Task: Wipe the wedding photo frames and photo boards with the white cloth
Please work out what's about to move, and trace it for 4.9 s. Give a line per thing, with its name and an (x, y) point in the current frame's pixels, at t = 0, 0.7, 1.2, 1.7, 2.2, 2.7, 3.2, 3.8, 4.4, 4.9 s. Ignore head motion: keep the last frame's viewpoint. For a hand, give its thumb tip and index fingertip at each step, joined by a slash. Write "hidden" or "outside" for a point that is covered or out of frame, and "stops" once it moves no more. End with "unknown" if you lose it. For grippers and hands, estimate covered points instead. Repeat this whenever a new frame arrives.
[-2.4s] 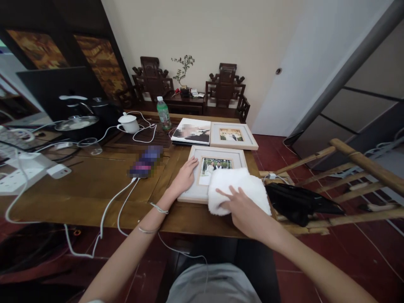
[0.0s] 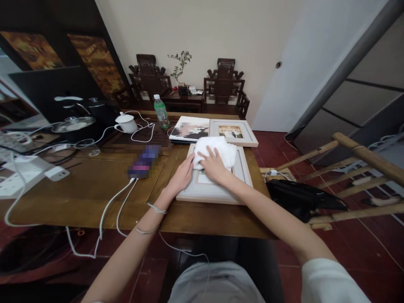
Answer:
white cloth: (215, 154) (256, 175) (235, 162) (237, 179) (235, 160) (230, 178) (228, 161) (223, 177) (228, 156) (222, 176)
left hand: (194, 164)/(197, 153) (191, 169)/(198, 158) (192, 168)/(199, 162) stops
right hand: (206, 166)/(200, 165) (255, 193)/(241, 189) (231, 176)/(218, 171) (235, 199)/(219, 194) (232, 173)/(218, 167) (227, 197)/(211, 192) (226, 175)/(212, 171) (224, 197)/(203, 194) (226, 170)/(213, 163) (226, 195)/(205, 193)

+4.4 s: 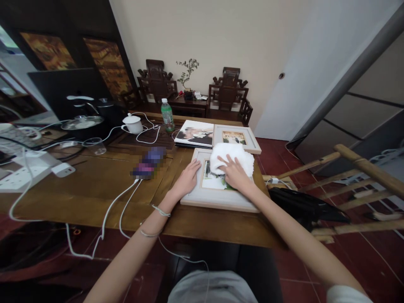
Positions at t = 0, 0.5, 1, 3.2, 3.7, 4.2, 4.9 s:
white cloth: (232, 162) (225, 181) (232, 171) (241, 199) stops
light wooden frame with garden wedding photo: (220, 178) (220, 178) (220, 178) (239, 125) (237, 133) stops
left hand: (195, 173)/(204, 164) (196, 173)/(204, 165) (196, 172)/(203, 165) (217, 123)/(216, 127) unknown
right hand: (229, 175)/(216, 168) (229, 201)/(208, 198) (237, 190)/(220, 187) (264, 129)/(264, 133) (258, 141)/(258, 145) (256, 143)/(256, 147) (254, 158)/(253, 148)

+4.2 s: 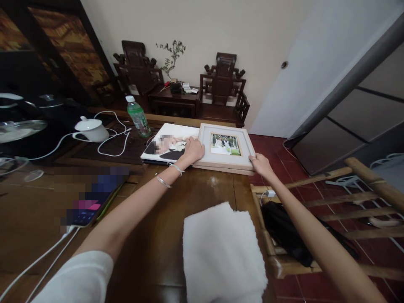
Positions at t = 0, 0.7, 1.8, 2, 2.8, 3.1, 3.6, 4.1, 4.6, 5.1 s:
white cloth: (224, 254) (224, 254) (223, 242) (225, 239) (285, 234) (261, 237) (239, 223) (191, 218) (179, 222) (180, 222)
white photo board with bride and groom portrait: (169, 143) (169, 143) (172, 143) (162, 140) (179, 196) (189, 229) (191, 229) (185, 256) stops
left hand: (203, 145)/(196, 143) (188, 159)/(188, 154) (167, 149)/(153, 150) (154, 145)/(141, 143) unknown
right hand: (250, 156)/(250, 160) (245, 186)/(245, 171) (209, 301)/(203, 297) (223, 289)/(206, 287) (299, 282)/(309, 282) (283, 262)/(276, 229) (243, 235)/(244, 209) (195, 252)/(171, 236) (193, 247)/(180, 241) (156, 262)/(143, 255)

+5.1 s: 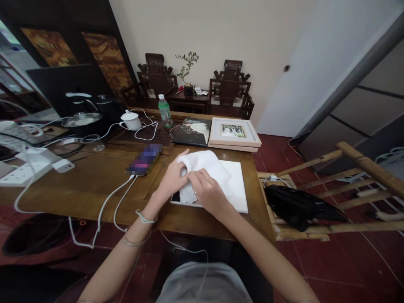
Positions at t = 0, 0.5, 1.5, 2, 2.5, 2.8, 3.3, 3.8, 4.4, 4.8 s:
white cloth: (203, 175) (168, 156) (181, 165) (183, 161) (183, 191) (185, 163) (185, 163) (184, 190) (180, 163) (180, 185)
white photo board with bride and groom portrait: (211, 183) (211, 184) (209, 176) stops
left hand: (190, 171)/(194, 168) (166, 157)/(161, 153) (192, 175)/(193, 164) (192, 172)/(197, 170) (186, 210)/(196, 210) (194, 175)/(201, 170) (196, 174)/(200, 170) (193, 209)/(198, 208) (189, 176)/(193, 175) (185, 205)/(192, 207)
right hand: (195, 183)/(187, 179) (233, 167)/(236, 158) (225, 176)/(224, 168) (226, 176)/(224, 167) (226, 176)/(224, 167) (226, 176)/(224, 166) (235, 177)/(229, 167) (233, 177)/(228, 166) (231, 177)/(228, 167) (228, 178)/(228, 168)

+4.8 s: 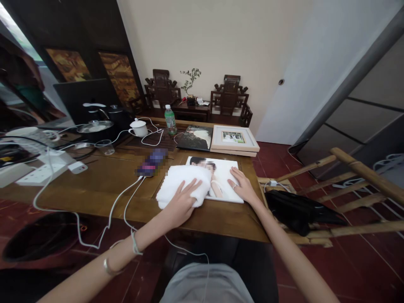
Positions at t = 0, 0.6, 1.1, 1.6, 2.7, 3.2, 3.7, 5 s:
white cloth: (184, 185) (186, 169) (185, 177) (185, 170) (185, 184) (191, 160) (187, 194) (189, 167)
left hand: (188, 203)/(195, 206) (193, 182)/(197, 182) (194, 189)/(198, 190) (193, 182)/(197, 182) (190, 203)/(196, 203) (193, 171)/(201, 170) (191, 214)/(198, 215) (193, 180)/(198, 182)

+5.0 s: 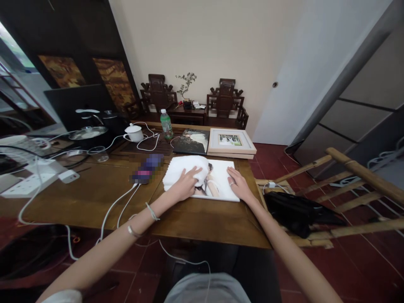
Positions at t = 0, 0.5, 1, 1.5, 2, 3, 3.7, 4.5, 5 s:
white cloth: (186, 172) (188, 171) (188, 169) (190, 162) (185, 184) (193, 190) (201, 179) (185, 164) (181, 181)
left hand: (190, 186)/(196, 187) (192, 186)/(198, 186) (192, 185)/(197, 187) (194, 174)/(197, 176) (193, 205)/(195, 204) (202, 210)/(206, 211) (213, 198)/(215, 198) (192, 177)/(193, 181) (184, 199)/(185, 205)

